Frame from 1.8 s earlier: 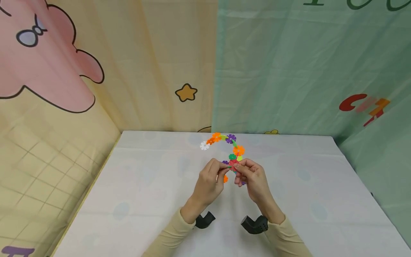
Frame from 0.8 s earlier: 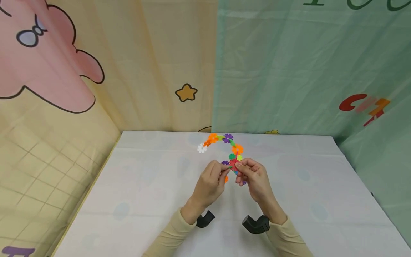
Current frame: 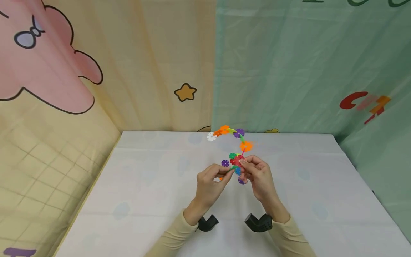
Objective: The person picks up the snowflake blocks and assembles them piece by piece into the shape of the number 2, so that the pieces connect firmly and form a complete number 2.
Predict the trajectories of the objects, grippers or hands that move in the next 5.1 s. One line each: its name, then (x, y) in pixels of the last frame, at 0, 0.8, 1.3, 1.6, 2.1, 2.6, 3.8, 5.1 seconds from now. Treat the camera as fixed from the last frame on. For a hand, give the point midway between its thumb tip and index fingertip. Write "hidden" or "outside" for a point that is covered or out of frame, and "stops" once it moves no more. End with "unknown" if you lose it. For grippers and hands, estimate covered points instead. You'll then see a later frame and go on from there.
green snowflake block: (234, 168) (232, 171) (231, 169) (233, 168) (238, 165) (241, 168) (243, 167) (239, 166)
orange snowflake block: (222, 179) (222, 179) (222, 179) (222, 179) (222, 179) (222, 179) (234, 177) (232, 175)
left hand: (230, 173) (230, 175) (230, 173) (233, 173) (221, 175) (222, 181) (233, 180) (231, 176)
right hand: (241, 163) (235, 168) (235, 170) (239, 168) (244, 165) (245, 164) (245, 163) (245, 166)

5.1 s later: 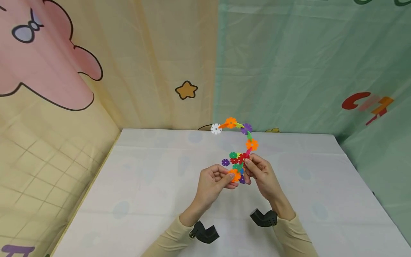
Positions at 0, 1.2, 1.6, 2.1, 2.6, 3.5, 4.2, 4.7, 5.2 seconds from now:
curved multicolored snowflake block chain: (252, 145) (242, 146) (244, 144) (254, 144) (257, 145) (258, 145) (258, 145) (256, 144) (245, 138)
green snowflake block: (240, 166) (251, 169) (249, 168) (241, 166) (242, 167) (240, 164) (240, 166) (240, 165) (233, 161)
orange snowflake block: (234, 176) (238, 181) (238, 181) (233, 175) (234, 175) (234, 172) (235, 172) (234, 170) (230, 168)
left hand: (232, 176) (236, 183) (236, 182) (232, 177) (232, 177) (232, 173) (233, 173) (232, 172) (227, 169)
right hand: (246, 166) (249, 164) (248, 162) (246, 165) (246, 167) (246, 165) (246, 166) (245, 165) (233, 172)

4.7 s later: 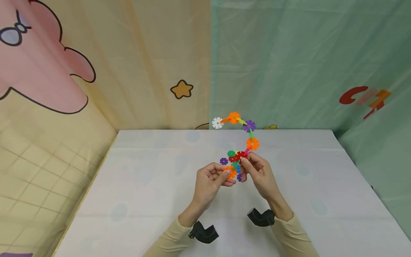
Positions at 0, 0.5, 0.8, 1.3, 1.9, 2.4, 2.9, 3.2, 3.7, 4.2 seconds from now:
curved multicolored snowflake block chain: (252, 143) (241, 137) (248, 140) (256, 139) (255, 141) (253, 138) (255, 139) (257, 141) (260, 144) (256, 147)
green snowflake block: (236, 165) (230, 161) (235, 162) (243, 158) (243, 159) (245, 158) (243, 160) (243, 161) stops
orange snowflake block: (230, 171) (226, 168) (229, 167) (238, 164) (238, 165) (241, 165) (237, 167) (236, 167) stops
purple snowflake block: (240, 177) (239, 177) (238, 177) (238, 178) (230, 183) (225, 170) (230, 173) stops
left hand: (229, 172) (224, 170) (225, 168) (241, 180) (230, 181) (223, 173) (228, 179) stops
right hand: (241, 165) (230, 172) (230, 173) (238, 170) (239, 170) (241, 170) (238, 171) (237, 173) (238, 177) (237, 177)

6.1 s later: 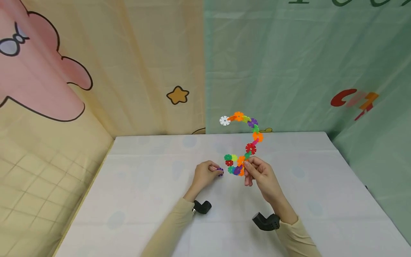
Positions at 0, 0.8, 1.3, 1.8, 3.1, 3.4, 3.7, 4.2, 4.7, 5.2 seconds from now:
curved multicolored snowflake block chain: (258, 136) (250, 138) (246, 139) (243, 138) (254, 132) (254, 134) (251, 134) stops
green snowflake block: (247, 155) (242, 157) (239, 159) (237, 160) (245, 154) (244, 154) (242, 156) stops
orange snowflake block: (242, 161) (238, 163) (234, 166) (233, 168) (240, 161) (239, 161) (237, 163) (238, 163) stops
purple snowflake block: (238, 170) (234, 172) (233, 175) (231, 176) (236, 170) (234, 171) (233, 172) (233, 172) stops
purple snowflake block: (220, 171) (226, 179) (229, 180) (226, 180) (226, 175) (226, 176) (224, 177) (226, 180) stops
left hand: (219, 171) (227, 178) (230, 181) (227, 180) (226, 178) (226, 179) (227, 182) (228, 184) stops
right hand: (244, 167) (240, 169) (237, 171) (232, 178) (237, 169) (236, 169) (234, 170) stops

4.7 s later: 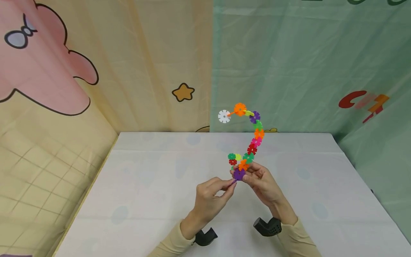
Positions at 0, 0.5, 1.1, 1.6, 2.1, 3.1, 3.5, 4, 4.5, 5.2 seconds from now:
curved multicolored snowflake block chain: (259, 134) (258, 134) (259, 136) (259, 138) (261, 141) (254, 146) (242, 150) (230, 157) (232, 155) (221, 166)
green snowflake block: (249, 158) (247, 159) (248, 158) (248, 157) (248, 161) (241, 164) (232, 168) (221, 174) (222, 172) (215, 181)
orange snowflake block: (243, 166) (243, 167) (242, 164) (242, 163) (242, 168) (236, 169) (227, 174) (216, 180) (217, 178) (212, 188)
purple snowflake block: (239, 174) (238, 175) (236, 172) (238, 172) (237, 175) (231, 176) (223, 181) (212, 187) (213, 185) (209, 194)
purple snowflake block: (234, 181) (233, 182) (233, 177) (233, 177) (232, 181) (226, 182) (218, 188) (208, 194) (209, 193) (206, 200)
left hand: (234, 185) (233, 186) (232, 181) (233, 181) (231, 180) (225, 179) (217, 184) (207, 192) (208, 192) (205, 199)
right hand: (239, 170) (238, 172) (237, 173) (242, 170) (242, 174) (235, 176) (227, 180) (216, 186) (216, 184) (211, 194)

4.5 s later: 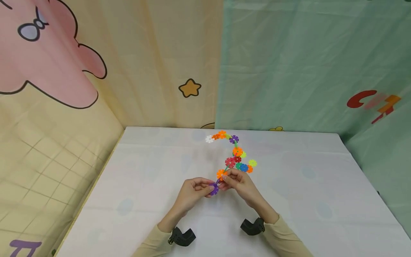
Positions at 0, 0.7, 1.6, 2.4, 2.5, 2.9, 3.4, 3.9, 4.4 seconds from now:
curved multicolored snowflake block chain: (238, 152) (226, 162) stops
green snowflake block: (227, 168) (220, 177) stops
orange snowflake block: (222, 174) (217, 184) (220, 183) stops
purple snowflake block: (218, 181) (214, 190) (218, 190) (219, 188) stops
purple snowflake block: (213, 188) (210, 196) (215, 195) (216, 194) (216, 194) (215, 194) (215, 194) stops
left hand: (213, 188) (209, 195) stops
right hand: (220, 180) (215, 190) (214, 192) (221, 191) (221, 191) (218, 199) (238, 181) (244, 168) (247, 173)

